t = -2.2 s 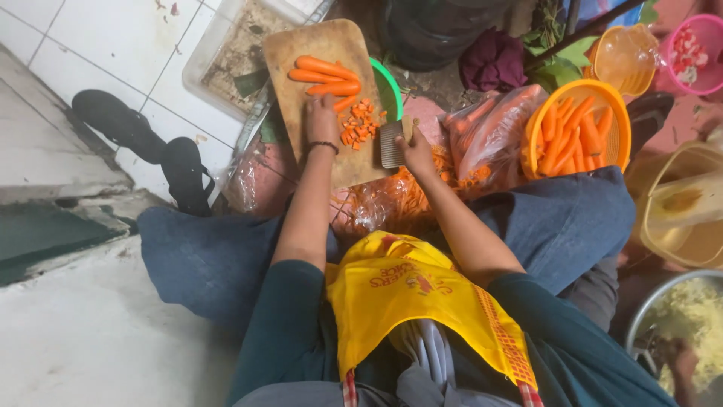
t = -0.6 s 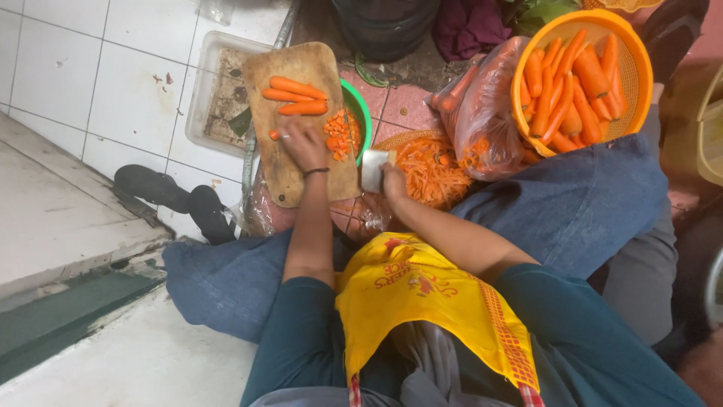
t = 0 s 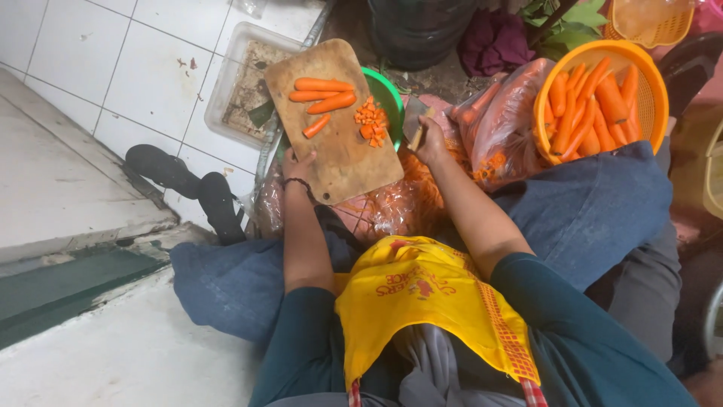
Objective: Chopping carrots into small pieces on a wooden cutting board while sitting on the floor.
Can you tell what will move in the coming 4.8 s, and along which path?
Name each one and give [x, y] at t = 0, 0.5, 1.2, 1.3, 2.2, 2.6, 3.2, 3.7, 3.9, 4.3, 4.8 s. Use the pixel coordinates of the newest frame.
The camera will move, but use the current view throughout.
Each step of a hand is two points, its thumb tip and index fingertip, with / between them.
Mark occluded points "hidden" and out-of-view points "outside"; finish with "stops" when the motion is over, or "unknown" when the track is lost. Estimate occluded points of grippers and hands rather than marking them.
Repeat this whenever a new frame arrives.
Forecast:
wooden cutting board: [334, 121] [334, 124] [345, 124] [344, 125] [343, 136] stops
crinkle cutter with wooden handle: [417, 121] [367, 127] [383, 111] [388, 108] [418, 129] [386, 148] [386, 128] [372, 140] [363, 136] [360, 136] [375, 138]
pile of diced carrot: [372, 121] [377, 108] hidden hidden hidden [395, 111] stops
short carrot piece: [316, 127] [316, 127] [316, 127] [316, 127] [340, 148] [343, 148] [345, 146] [338, 143] [330, 144] stops
left hand: [315, 152]/[300, 142] [315, 152]/[302, 142] [324, 151]/[309, 141] [322, 152]/[310, 142] [352, 158]/[342, 141] [382, 148]/[366, 140] [363, 153]/[361, 139] [367, 141]/[362, 136] stops
right hand: [422, 113]/[409, 114] [368, 136]/[372, 132] [382, 110]/[392, 105] [390, 105]/[399, 101] [420, 126]/[433, 114] [388, 152]/[394, 143] [389, 132]/[394, 124] [371, 139]/[379, 131] [368, 142]/[371, 131] [368, 143]/[370, 131] [376, 140]/[381, 127]

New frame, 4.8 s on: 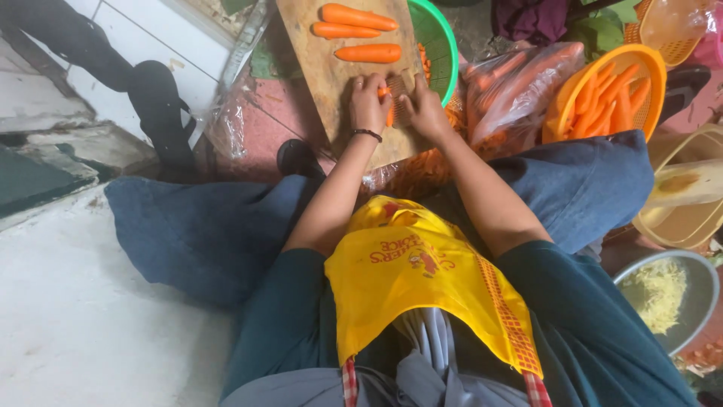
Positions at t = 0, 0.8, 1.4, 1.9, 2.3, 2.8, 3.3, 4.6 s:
crinkle cutter with wooden handle: [402, 93] [381, 93] [410, 86] [391, 88] [384, 89] [413, 80] [413, 84] [403, 88]
left hand: [385, 90]/[382, 83] [370, 98]/[375, 86] [375, 102]/[371, 86] [381, 102]/[373, 90] [378, 102]/[376, 89] [360, 98]/[382, 77] [382, 108]/[379, 80] [385, 118]/[385, 97]
right hand: [402, 95]/[413, 81] [385, 101]/[394, 88] [409, 93]/[420, 83] [394, 97]/[403, 89] [387, 97]/[398, 91] [414, 86]/[426, 72] [413, 85]/[423, 83] [403, 90]/[414, 88]

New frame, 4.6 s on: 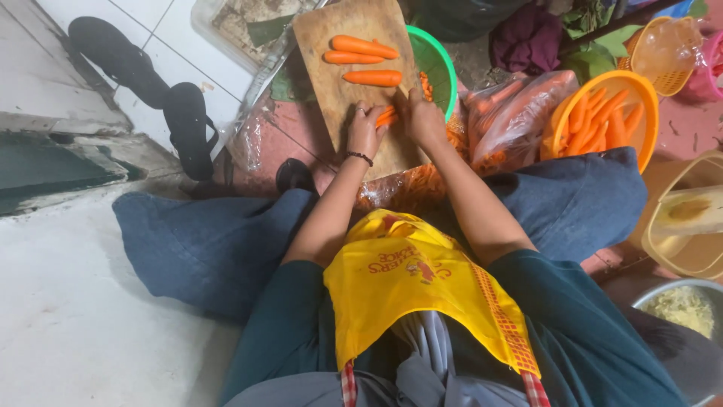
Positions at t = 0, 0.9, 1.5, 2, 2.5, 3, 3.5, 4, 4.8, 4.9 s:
crinkle cutter with wooden handle: [402, 99] [393, 92] [384, 103] [383, 101] [380, 105] [378, 104] [428, 98] [468, 103] [423, 98] [413, 101]
short carrot piece: [384, 116] hidden hidden hidden hidden hidden [392, 117] [430, 100] [438, 88] [438, 88]
thick peeled carrot: [373, 77] [373, 77] [373, 77] [373, 77] [373, 77] [373, 77] [373, 77] [373, 77] [377, 114] [377, 118]
left hand: [385, 128]/[385, 108] [383, 119]/[389, 99] [380, 124]/[380, 104] [380, 116]/[379, 103] [378, 117]/[377, 106] [377, 121]/[375, 113] [386, 131]/[364, 82] [423, 122]/[416, 81] [388, 122]/[394, 98] [391, 125]/[398, 104]
right hand: [402, 102]/[413, 100] [399, 106]/[403, 95] [394, 112]/[397, 99] [391, 107]/[397, 94] [387, 112]/[394, 107] [384, 111]/[391, 105] [429, 97]/[442, 86] [465, 109]/[476, 106] [425, 108]/[435, 97] [413, 105]/[422, 99]

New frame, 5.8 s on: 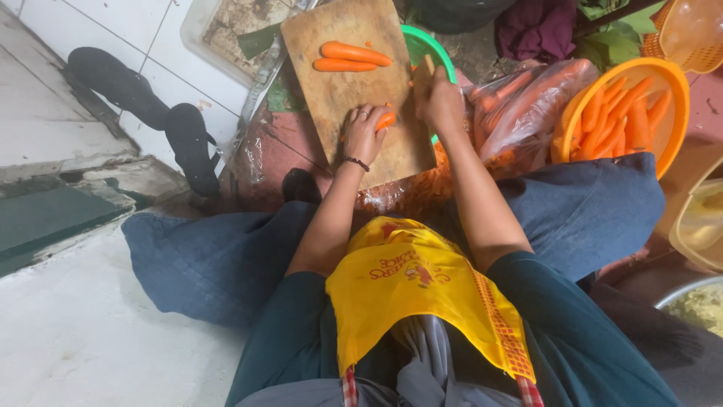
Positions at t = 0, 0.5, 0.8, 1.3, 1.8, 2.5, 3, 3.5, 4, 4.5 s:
crinkle cutter with wooden handle: [424, 80] [395, 103] [397, 105] [390, 113] [390, 101] [411, 90] [405, 149] [371, 89] [372, 90] [378, 93]
thick peeled carrot: [374, 124] [373, 127] [374, 129] [372, 128] [347, 99] [381, 114] [379, 109] [375, 105] [378, 104] [378, 111]
left hand: [384, 130]/[387, 110] [382, 132]/[387, 109] [383, 135]/[388, 114] [381, 137]/[382, 119] [341, 100]/[327, 91] [376, 124]/[376, 110] [368, 122]/[368, 108] [367, 116]/[370, 102] [369, 116]/[371, 95] [373, 119]/[371, 100]
right hand: [421, 84]/[432, 77] [406, 111]/[410, 105] [404, 120]/[408, 110] [395, 129]/[400, 118] [395, 112]/[402, 100] [417, 95]/[420, 82] [410, 157]/[411, 146] [388, 103]/[386, 92] [384, 101]/[383, 85] [389, 105]/[388, 92]

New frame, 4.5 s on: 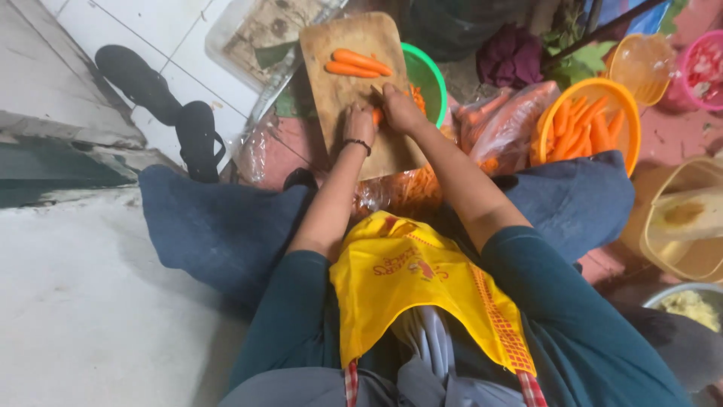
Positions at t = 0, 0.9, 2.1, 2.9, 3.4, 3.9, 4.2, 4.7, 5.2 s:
crinkle cutter with wooden handle: [378, 95] [381, 98] [371, 81] [373, 79] [385, 91] [373, 102] [379, 104] [374, 111] [394, 107]
left hand: [372, 120]/[372, 101] [382, 113]/[376, 108] [378, 101]/[377, 95] [377, 91]/[376, 87] [376, 115]/[372, 100] [373, 122]/[371, 113] [374, 120]/[371, 112] [369, 121]/[370, 114] [373, 123]/[384, 120]
right hand: [388, 107]/[388, 95] [390, 109]/[396, 105] [374, 88]/[378, 65] [389, 98]/[382, 66] [388, 102]/[388, 72] [384, 109]/[384, 90] [386, 113]/[390, 105] [381, 116]/[383, 106] [398, 112]/[407, 104]

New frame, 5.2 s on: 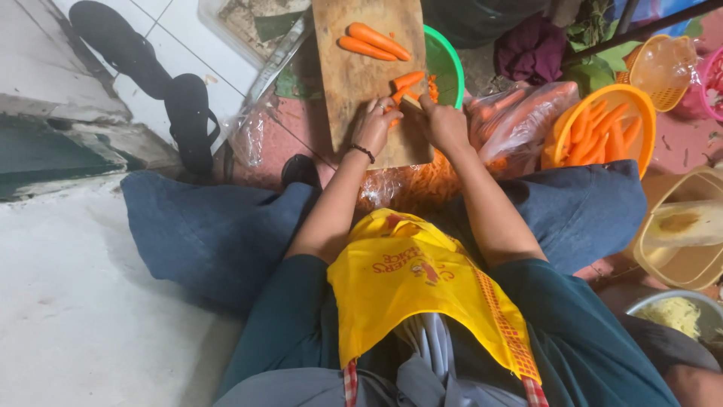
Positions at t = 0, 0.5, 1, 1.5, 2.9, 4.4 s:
crinkle cutter with wooden handle: [411, 106] [402, 99] [397, 99] [393, 106] [395, 103] [401, 90]
left hand: [385, 120]/[398, 118] [391, 120]/[393, 104] [387, 119]/[391, 105] [384, 120]/[391, 104] [384, 118]/[384, 113] [388, 105]/[385, 97]
right hand: [415, 112]/[425, 105] [409, 109]/[415, 104] [408, 114]/[409, 106] [404, 116]/[406, 108] [406, 107]/[416, 106] [405, 103]/[412, 95]

